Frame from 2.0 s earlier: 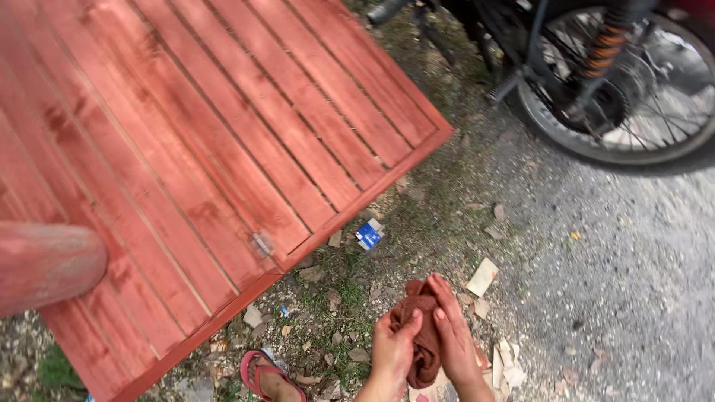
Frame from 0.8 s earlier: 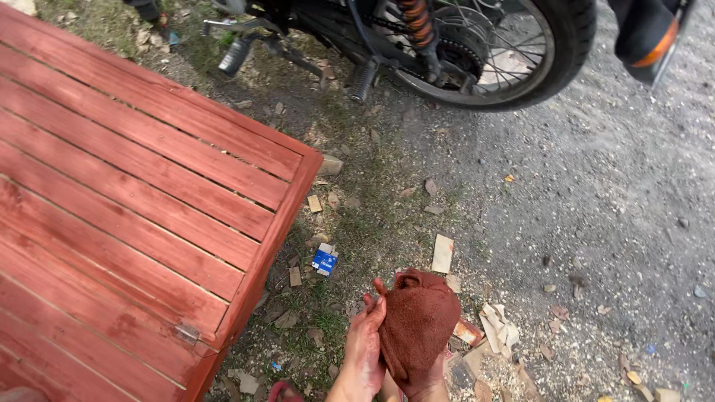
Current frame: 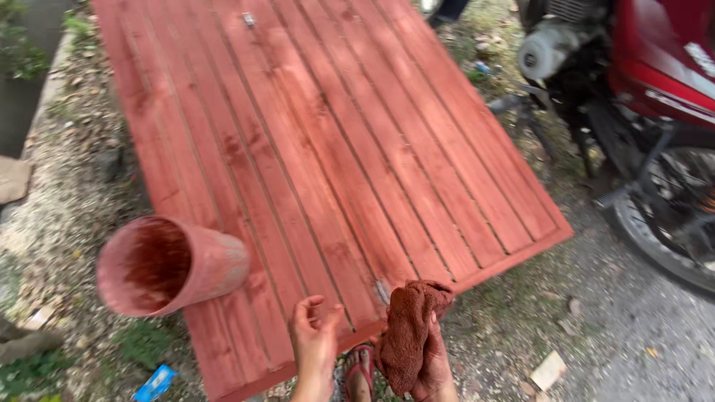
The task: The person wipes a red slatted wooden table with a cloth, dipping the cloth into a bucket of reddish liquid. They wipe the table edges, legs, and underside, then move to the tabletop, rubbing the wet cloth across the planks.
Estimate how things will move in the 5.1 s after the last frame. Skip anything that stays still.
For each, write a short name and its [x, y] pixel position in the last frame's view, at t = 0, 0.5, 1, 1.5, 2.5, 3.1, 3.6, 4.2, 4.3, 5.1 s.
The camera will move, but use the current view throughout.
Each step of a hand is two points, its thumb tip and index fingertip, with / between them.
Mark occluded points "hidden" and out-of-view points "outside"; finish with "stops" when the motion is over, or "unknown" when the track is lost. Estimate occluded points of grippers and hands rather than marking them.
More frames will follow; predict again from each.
reddish-brown cloth: [409, 333] [304, 318] [412, 308] [609, 331] [483, 315] [476, 299] [468, 284] hidden hidden hidden
red plastic bucket: [168, 266] [168, 266] [226, 275] [486, 331] [505, 315] [484, 283] [438, 300] [367, 335] [370, 334] [394, 331]
left hand: [337, 306]/[320, 300] [174, 293]/[156, 307] [232, 324]/[215, 321] [474, 376]/[441, 361] [480, 324]/[456, 302] [453, 280]/[448, 264] [415, 302]/[408, 290] [339, 350]/[326, 339] [343, 348]/[328, 339] [421, 291]/[413, 285]
right hand: [435, 316]/[398, 306] [318, 294]/[305, 287] [434, 284]/[403, 276] [642, 313]/[577, 288] [491, 311]/[486, 301] [474, 291]/[465, 278] [469, 288]/[446, 268] [410, 239]/[405, 227] [386, 249]/[380, 237] [406, 247]/[400, 240]

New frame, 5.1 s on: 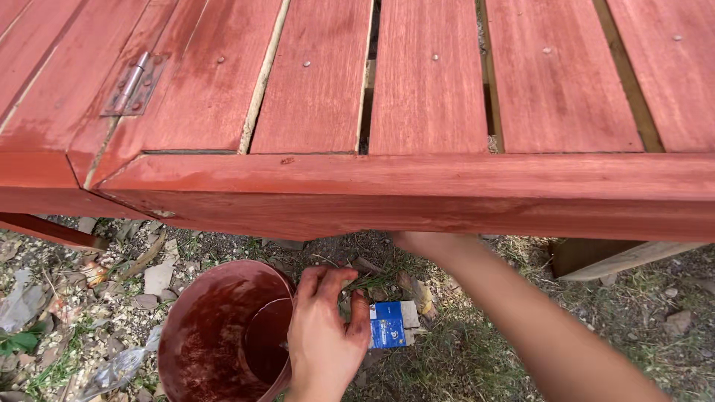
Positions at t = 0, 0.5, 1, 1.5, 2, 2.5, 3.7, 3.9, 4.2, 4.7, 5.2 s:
reddish-brown cloth: hidden hidden hidden hidden hidden [535, 213] [493, 223] [394, 216] [320, 221] [517, 219] hidden
left hand: [357, 294]/[350, 274] [385, 300]/[385, 284] [393, 304]/[395, 291] [391, 293]/[391, 283] [403, 297]/[406, 285] [424, 299]/[428, 284] [392, 297]/[383, 275] [379, 297]/[370, 275] [346, 295]/[330, 273] [372, 279]/[359, 261] [357, 302]/[353, 288]
right hand: [383, 212]/[379, 194] [396, 215]/[392, 193] [464, 235]/[479, 209] [521, 224]/[532, 213] [489, 238]/[493, 230] [533, 238]/[551, 213] [493, 244]/[517, 199] [411, 239]/[410, 196] [346, 230]/[327, 203] [531, 246]/[517, 211] [332, 231]/[322, 211]

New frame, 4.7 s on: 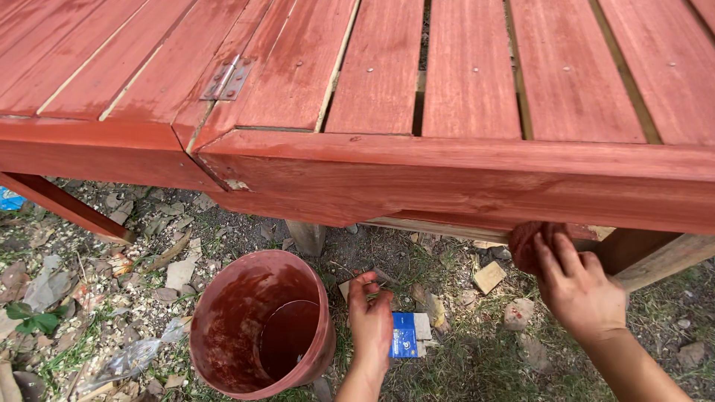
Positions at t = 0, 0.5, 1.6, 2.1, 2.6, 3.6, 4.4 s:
reddish-brown cloth: [530, 245] hidden [432, 240] [406, 233] [390, 228] [360, 236] [331, 240]
left hand: [386, 294]/[375, 276] [369, 317]/[365, 304] [394, 309]/[394, 295] [384, 304]/[383, 290] [380, 299]/[381, 286] [361, 310]/[342, 287] [373, 336]/[366, 314]
right hand: [543, 271]/[529, 236] [351, 245]/[342, 225] [459, 257]/[446, 239] [417, 257]/[408, 240] [414, 257]/[398, 238] [381, 240]/[373, 225] [342, 242]/[333, 225]

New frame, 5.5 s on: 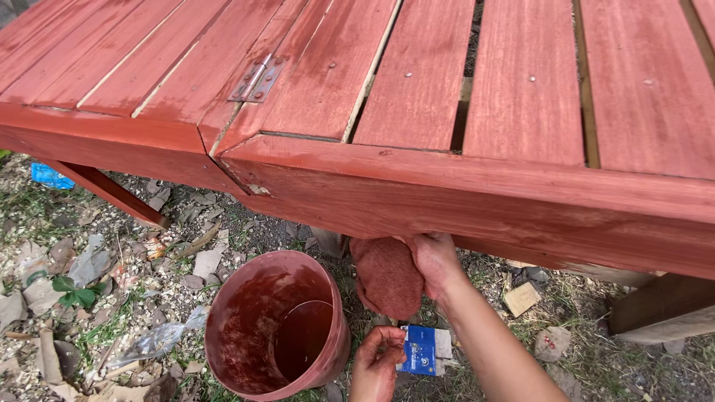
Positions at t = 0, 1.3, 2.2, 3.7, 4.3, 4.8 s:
reddish-brown cloth: [387, 275] [326, 257] [336, 264] [336, 214] [310, 212] [308, 207]
red plastic bucket: [277, 325] [262, 314] [190, 323] [152, 332] stops
left hand: [401, 350]/[403, 336] [281, 372]/[282, 323] [191, 365]/[189, 331] [335, 249]/[364, 239] [308, 216]/[358, 197] [299, 212]/[322, 203]
right hand: [399, 231]/[393, 225] [351, 219]/[351, 206] [349, 222]/[345, 209] [334, 263]/[321, 242] [350, 259]/[323, 235] [319, 256]/[301, 227]

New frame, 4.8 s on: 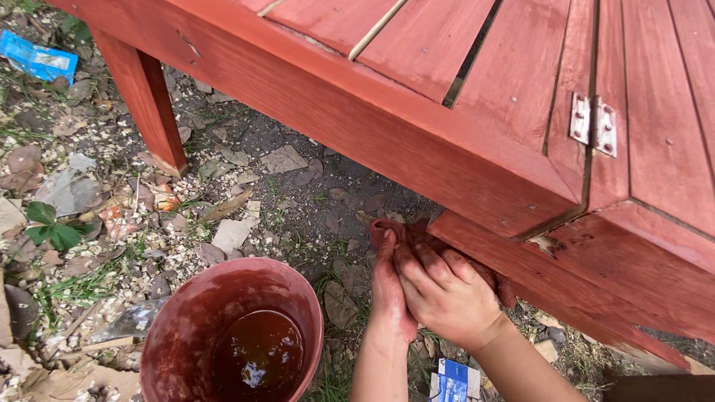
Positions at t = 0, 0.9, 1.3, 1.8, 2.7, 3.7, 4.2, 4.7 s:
reddish-brown cloth: [404, 234] [403, 246] [380, 255] [406, 254] [388, 310] [478, 312] [419, 323] [394, 303]
left hand: [385, 234]/[411, 232] [391, 244]/[400, 238] [350, 264]/[349, 249] [371, 263]/[396, 251] [390, 273]/[400, 274] [457, 271]/[451, 253] [415, 294]/[413, 276] [389, 273]/[385, 260]
right hand: [414, 293]/[403, 258] [412, 292]/[397, 271] [376, 297]/[364, 279] [412, 297]/[396, 278] [401, 289]/[385, 282] [474, 287]/[458, 267] [435, 318]/[432, 313] [406, 285]/[390, 277]

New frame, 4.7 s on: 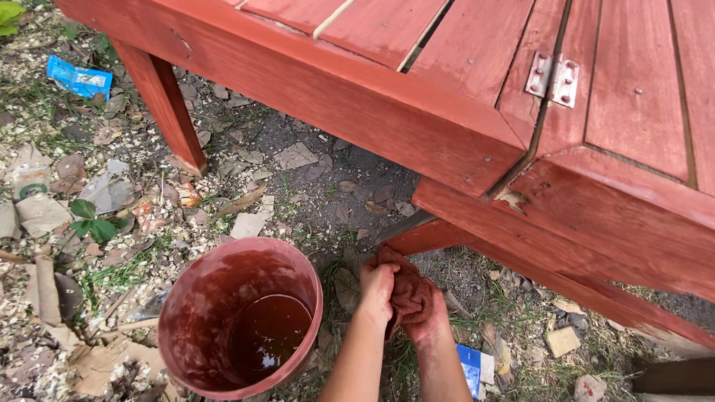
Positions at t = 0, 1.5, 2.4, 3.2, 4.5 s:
reddish-brown cloth: [407, 290] [505, 312] [458, 286] [437, 281] [470, 292]
left hand: [399, 259]/[395, 247] [492, 291]/[481, 227] [438, 233]/[436, 236] [419, 223]/[411, 226] [445, 225]/[440, 208]
right hand: [419, 273]/[403, 265] [508, 296]/[488, 281] [477, 277]/[462, 257] [454, 262]/[441, 248] [494, 268]/[496, 243]

